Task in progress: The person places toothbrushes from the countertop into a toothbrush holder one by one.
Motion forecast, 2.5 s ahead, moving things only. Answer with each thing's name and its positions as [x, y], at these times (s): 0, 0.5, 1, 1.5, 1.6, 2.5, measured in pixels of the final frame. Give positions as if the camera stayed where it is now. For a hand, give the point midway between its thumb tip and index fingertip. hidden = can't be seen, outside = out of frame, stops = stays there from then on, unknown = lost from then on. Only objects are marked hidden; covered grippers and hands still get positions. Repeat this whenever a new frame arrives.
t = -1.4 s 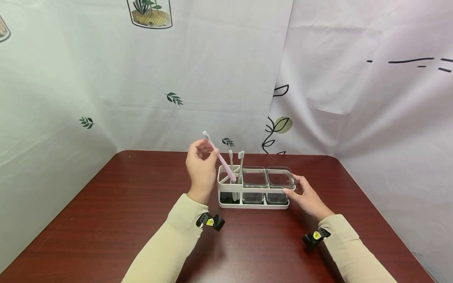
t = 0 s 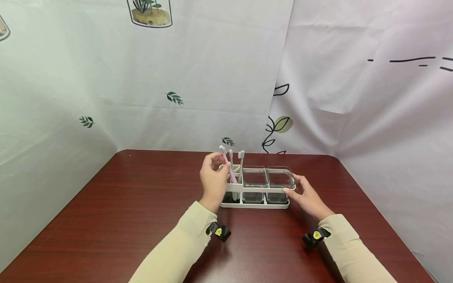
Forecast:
pink toothbrush: [229, 167] [231, 173] [232, 179] stops
left hand: [222, 160] [224, 166] [226, 171] stops

